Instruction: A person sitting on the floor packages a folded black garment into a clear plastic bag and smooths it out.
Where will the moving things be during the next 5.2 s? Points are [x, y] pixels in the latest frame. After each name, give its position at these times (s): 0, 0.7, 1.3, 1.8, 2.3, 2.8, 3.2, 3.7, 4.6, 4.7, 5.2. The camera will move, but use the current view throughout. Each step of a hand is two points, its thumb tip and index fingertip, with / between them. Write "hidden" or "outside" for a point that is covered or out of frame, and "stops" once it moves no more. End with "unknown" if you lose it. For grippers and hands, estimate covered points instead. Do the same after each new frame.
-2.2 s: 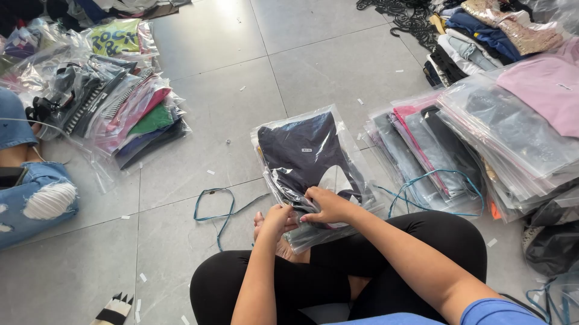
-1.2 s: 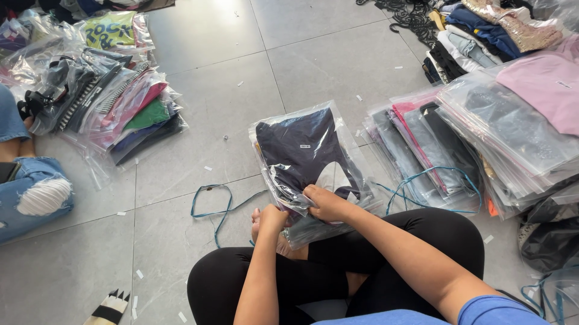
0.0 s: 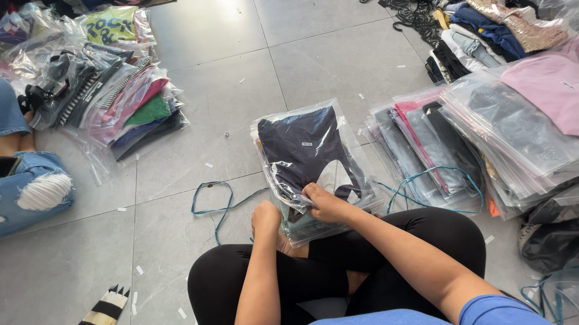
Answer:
left hand: [274, 216]/[273, 214] [298, 217]/[293, 223] [289, 201]/[284, 213] [277, 215]/[274, 217] [266, 195]/[273, 209] [255, 205]/[266, 203] [282, 208]/[282, 215] [282, 209]/[282, 210] [286, 197]/[273, 201] [281, 203]/[278, 205] [281, 201]/[259, 201]
right hand: [313, 211]/[306, 199] [314, 209]/[306, 198] [306, 221]/[296, 188] [307, 211]/[297, 183] [305, 213]/[296, 184] [303, 222]/[290, 188] [305, 203]/[288, 189] [305, 212]/[287, 189] stops

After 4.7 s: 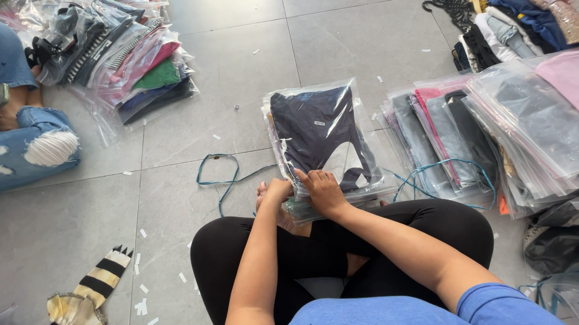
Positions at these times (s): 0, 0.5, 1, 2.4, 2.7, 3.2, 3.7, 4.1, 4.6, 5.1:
stack of clear-bagged clothes with a black and white garment on top: [324, 149] [325, 148] [325, 148] [323, 146] [323, 145] [323, 144] [323, 145] [323, 144] [322, 142] [320, 138]
left hand: [288, 182]/[284, 185] [288, 181]/[265, 179] [281, 181]/[278, 182] [283, 174]/[289, 179] [276, 171]/[286, 178] [280, 184]/[277, 187] [276, 174]/[272, 182] [296, 179]/[263, 187] [258, 173]/[263, 181] [258, 167]/[258, 176]
right hand: [311, 192]/[296, 168] [310, 195]/[297, 167] [309, 197]/[297, 167] [308, 197]/[295, 165] [308, 198]/[295, 165] [308, 198]/[296, 163] [308, 198]/[296, 163] [309, 198]/[297, 163] [305, 196]/[293, 163] [302, 190]/[289, 157]

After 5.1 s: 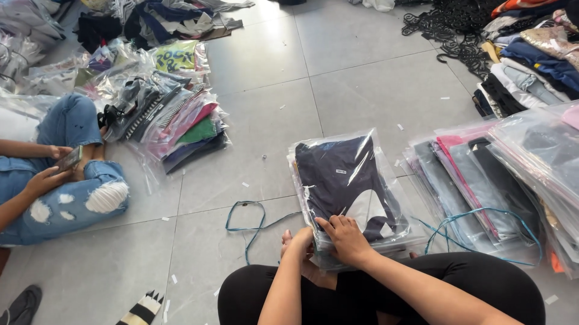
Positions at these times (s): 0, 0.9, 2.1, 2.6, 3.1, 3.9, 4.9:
left hand: [286, 222]/[286, 231] [316, 200]/[298, 207] [316, 202]/[306, 208] [315, 202]/[304, 207] [318, 203]/[305, 208] stops
right hand: [332, 252]/[318, 217] [371, 186]/[389, 174] [336, 215]/[335, 189] [332, 219]/[328, 193] [334, 221]/[329, 197] stops

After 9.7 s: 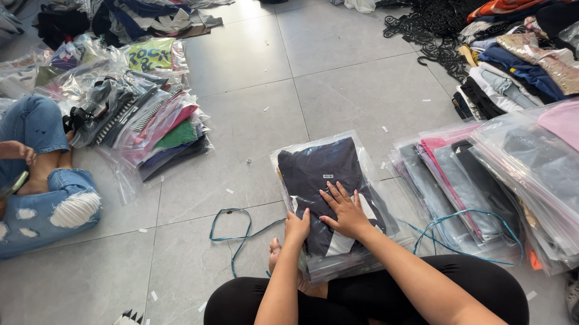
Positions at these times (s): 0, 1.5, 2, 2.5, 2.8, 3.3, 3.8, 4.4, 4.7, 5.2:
left hand: [307, 210]/[290, 214] [305, 207]/[286, 210] [308, 211]/[282, 209] [304, 205]/[283, 209] [289, 205]/[285, 219] [283, 201]/[281, 212] [279, 206]/[264, 207] [284, 213]/[272, 210] [282, 218]/[276, 214] [276, 226]/[277, 225]
right hand: [320, 219]/[319, 192] [324, 235]/[322, 201] [358, 255]/[345, 218] [357, 218]/[368, 189] [361, 204]/[379, 182] [370, 181]/[389, 182] [374, 185]/[389, 192] [378, 189]/[383, 203] stops

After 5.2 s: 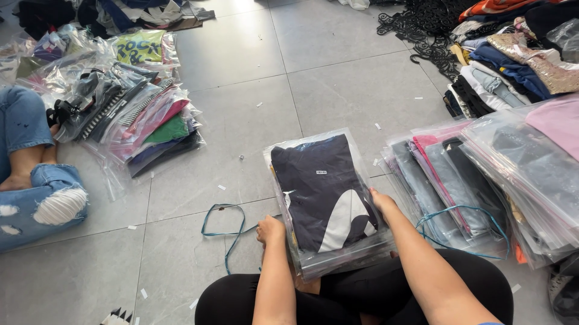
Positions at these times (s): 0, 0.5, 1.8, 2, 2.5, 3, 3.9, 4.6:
long blue tying string: [241, 232] [242, 236] [259, 211] [235, 202] [223, 183] [243, 169] [230, 221] [227, 237]
left hand: [271, 221]/[272, 221] [273, 223]/[275, 223] [245, 220]/[246, 210] [215, 209]/[211, 199] [192, 190]/[190, 184] [233, 160]/[225, 153] [242, 186]/[217, 197] [273, 212]/[277, 222]
right hand: [369, 188]/[377, 202] [371, 190]/[383, 202] [370, 200]/[387, 211] [360, 177]/[374, 184] [370, 168]/[373, 174] [401, 198]/[392, 204] [401, 194]/[399, 200] [386, 180]/[380, 179]

